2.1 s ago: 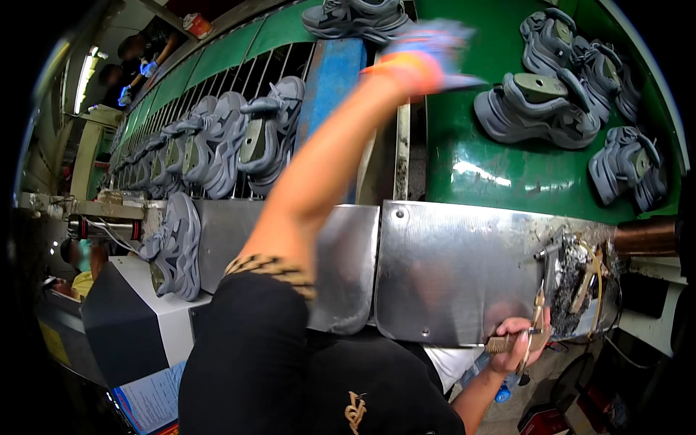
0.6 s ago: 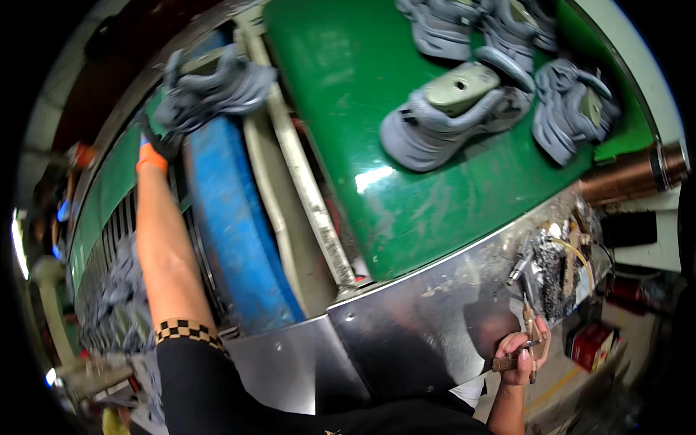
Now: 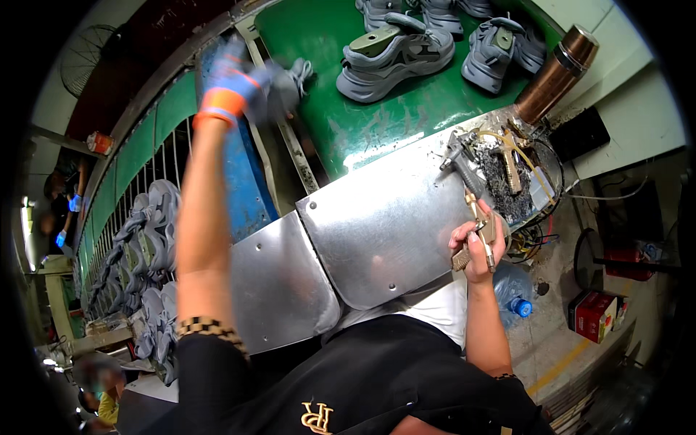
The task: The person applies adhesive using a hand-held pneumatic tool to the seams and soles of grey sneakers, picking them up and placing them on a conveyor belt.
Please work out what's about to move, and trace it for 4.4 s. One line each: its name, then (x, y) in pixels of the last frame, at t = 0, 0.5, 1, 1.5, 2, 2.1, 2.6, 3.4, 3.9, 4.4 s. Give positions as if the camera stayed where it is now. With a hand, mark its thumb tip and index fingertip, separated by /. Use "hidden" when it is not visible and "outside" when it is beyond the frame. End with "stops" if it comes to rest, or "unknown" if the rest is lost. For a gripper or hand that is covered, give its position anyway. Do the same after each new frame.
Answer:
metal pneumatic glue gun: (478, 234) (483, 244) (472, 236) (517, 247) (428, 309) (379, 297) (389, 251) (372, 275) stops
grey sneaker: (272, 89) (274, 134) (260, 123) (224, 199) (294, 285) (290, 278) (281, 235) (282, 223) (273, 218) (264, 225)
left hand: (268, 70)/(239, 38) (307, 175)/(257, 170) (272, 138)/(240, 166) (160, 205)/(88, 134) (292, 289)/(237, 168) (289, 270)/(242, 155) (249, 200)/(233, 109) (221, 163)/(218, 108) (199, 151)/(207, 110) (173, 171)/(189, 148)
right hand: (474, 235)/(481, 201) (476, 248)/(484, 213) (467, 242)/(472, 208) (507, 246)/(513, 220) (414, 335)/(389, 254) (373, 321)/(326, 237) (378, 269)/(368, 204) (366, 286)/(356, 248) (368, 290)/(356, 256) (369, 288)/(356, 258)

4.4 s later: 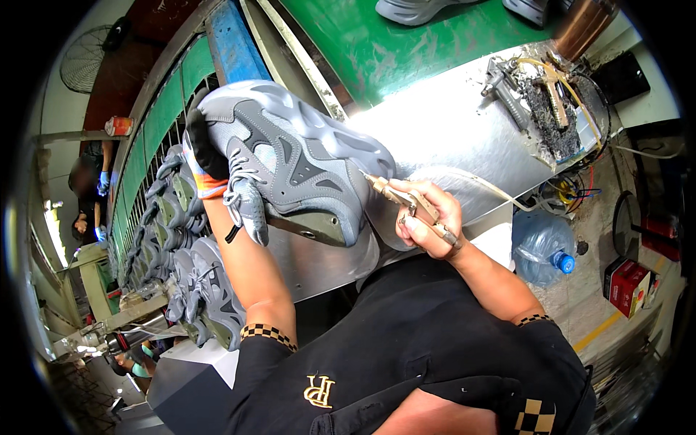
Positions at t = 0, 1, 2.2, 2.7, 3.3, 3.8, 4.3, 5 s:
metal pneumatic glue gun: (413, 207) (363, 202) (466, 236) (451, 221) (514, 165) (522, 173) (534, 170) (541, 175)
grey sneaker: (294, 163) (297, 218) (328, 201) (331, 190) (303, 152) outside outside outside
grey sneaker: (197, 178) (197, 178) (197, 178) (197, 178) (197, 178) (197, 178) (197, 178) (201, 215)
left hand: (189, 115)/(206, 93) (298, 285)/(324, 273) (360, 213)/(432, 223) (422, 207)/(445, 201) (242, 172)/(246, 159) outside outside (180, 208)/(114, 197)
right hand: (409, 217)/(393, 183) (354, 213)/(341, 188) (449, 250)/(437, 221) (443, 227)/(442, 191) (506, 168)/(509, 138) (512, 181)/(519, 150) (529, 177)/(543, 152) (536, 159)/(544, 130)

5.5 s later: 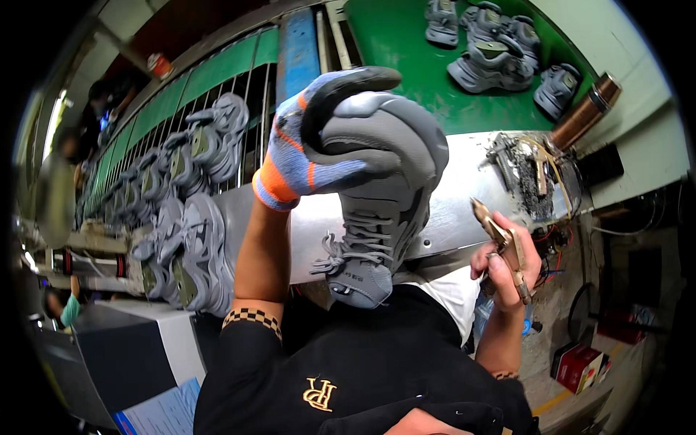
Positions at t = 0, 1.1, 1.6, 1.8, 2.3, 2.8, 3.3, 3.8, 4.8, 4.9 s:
metal pneumatic glue gun: (502, 248) (437, 208) (428, 228) (421, 235) (417, 241) (381, 224) (370, 223) (408, 249) (479, 206) (483, 205)
grey sneaker: (383, 196) (354, 164) (357, 161) (336, 170) (323, 181) (295, 201) (305, 215) (319, 208) (328, 199) (328, 199)
left hand: (383, 167)/(382, 77) (333, 84)/(333, 71) (330, 73)/(332, 59) (304, 85)/(308, 80) (276, 124)/(280, 110) (230, 233)/(239, 226) (289, 271)/(317, 274) (323, 250)/(362, 259) (307, 226)/(307, 192) (287, 223)/(286, 188)
right hand: (496, 259)/(496, 216) (427, 217)/(429, 179) (418, 238)/(419, 201) (413, 245)/(412, 211) (409, 248)/(406, 217) (373, 227)/(370, 197) (363, 226)/(354, 202) (401, 255)/(388, 236) (469, 205)/(469, 184) (476, 201)/(476, 182)

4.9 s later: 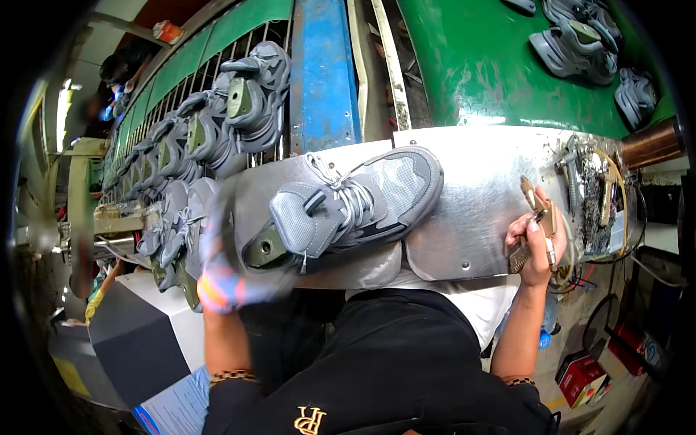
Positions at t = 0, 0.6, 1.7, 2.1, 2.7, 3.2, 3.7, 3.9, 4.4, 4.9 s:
metal pneumatic glue gun: (541, 223) (529, 219) (558, 246) (560, 301) (560, 240) (490, 236) (478, 251) (477, 255) (473, 259) (432, 241)
grey sneaker: (346, 209) outside outside stops
grey sneaker: (257, 96) (257, 96) (254, 150) (406, 208) (406, 186) (377, 160) (365, 159) (360, 156) (345, 163) (314, 185)
left hand: (291, 242)/(290, 193) outside (189, 151)/(135, 141) (413, 246)/(387, 46) (423, 147)/(406, 17) (336, 56)/(349, 10) (306, 49)/(324, 26) (309, 56)/(323, 29) (280, 95)/(297, 70) (246, 209)/(253, 192)
right hand: (534, 221)/(536, 188) (520, 222)/(524, 190) (553, 239)/(565, 209) (553, 307)/(563, 262) (534, 261)/(536, 167) (475, 250)/(481, 194) (464, 260)/(468, 213) (464, 264)/(467, 219) (462, 268)/(459, 226) (420, 241)/(424, 200)

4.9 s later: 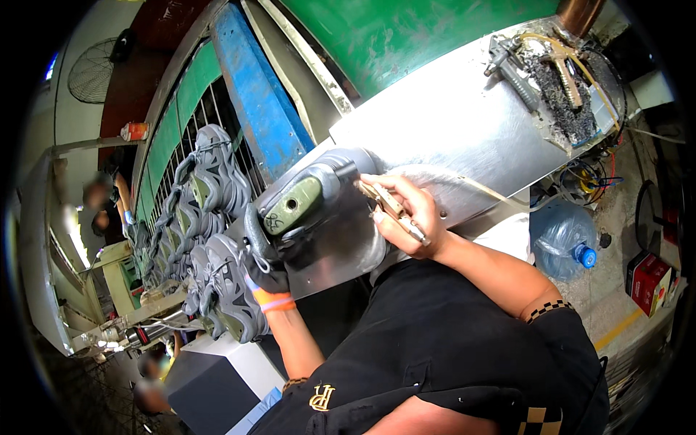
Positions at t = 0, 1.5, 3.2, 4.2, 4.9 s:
metal pneumatic glue gun: (391, 209) (456, 242) (531, 150) (547, 145) (587, 161)
grey sneaker: (304, 201) (334, 200) (334, 48) outside outside
grey sneaker: (215, 172) (215, 172) (215, 172) (215, 172) (225, 260)
left hand: (250, 244)/(252, 229) (353, 241)/(415, 239) (275, 29)/(275, 14) (234, 103)/(224, 107) (203, 237)/(130, 195)
right hand: (381, 213)/(368, 177) (449, 257)/(428, 230) (523, 154)/(522, 120) (544, 145)/(554, 116) (579, 156)/(584, 131)

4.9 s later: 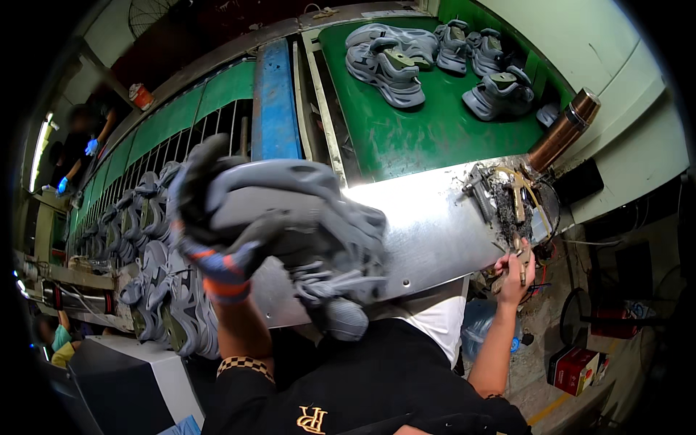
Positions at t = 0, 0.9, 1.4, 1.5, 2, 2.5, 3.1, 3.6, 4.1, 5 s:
metal pneumatic glue gun: (520, 259) (478, 252) (477, 256) (475, 257) (474, 258) (513, 271) (459, 249) (471, 227) (413, 149) (479, 248)
grey sneaker: (397, 40) (397, 40) (397, 40) (390, 47) (385, 19) (390, 209) (350, 249) (353, 232) (363, 236) (345, 232)
grey sneaker: (299, 239) (256, 101) (260, 86) stops
left hand: (265, 218)/(205, 144) (216, 113)/(217, 131) (349, 44)/(326, 35) (346, 50)/(335, 45) outside (338, 150)/(290, 49) (366, 227)/(349, 117) (362, 203)/(342, 99) (386, 211)/(368, 93) (313, 255)/(297, 206)
right hand: (514, 255)/(521, 238) (473, 255)/(481, 233) (468, 263)/(480, 241) (465, 256)/(457, 263) (464, 264)/(474, 240) (506, 267)/(513, 249) (443, 278)/(431, 199) (443, 243)/(456, 175) (389, 146)/(377, 79) (473, 249)/(481, 226)

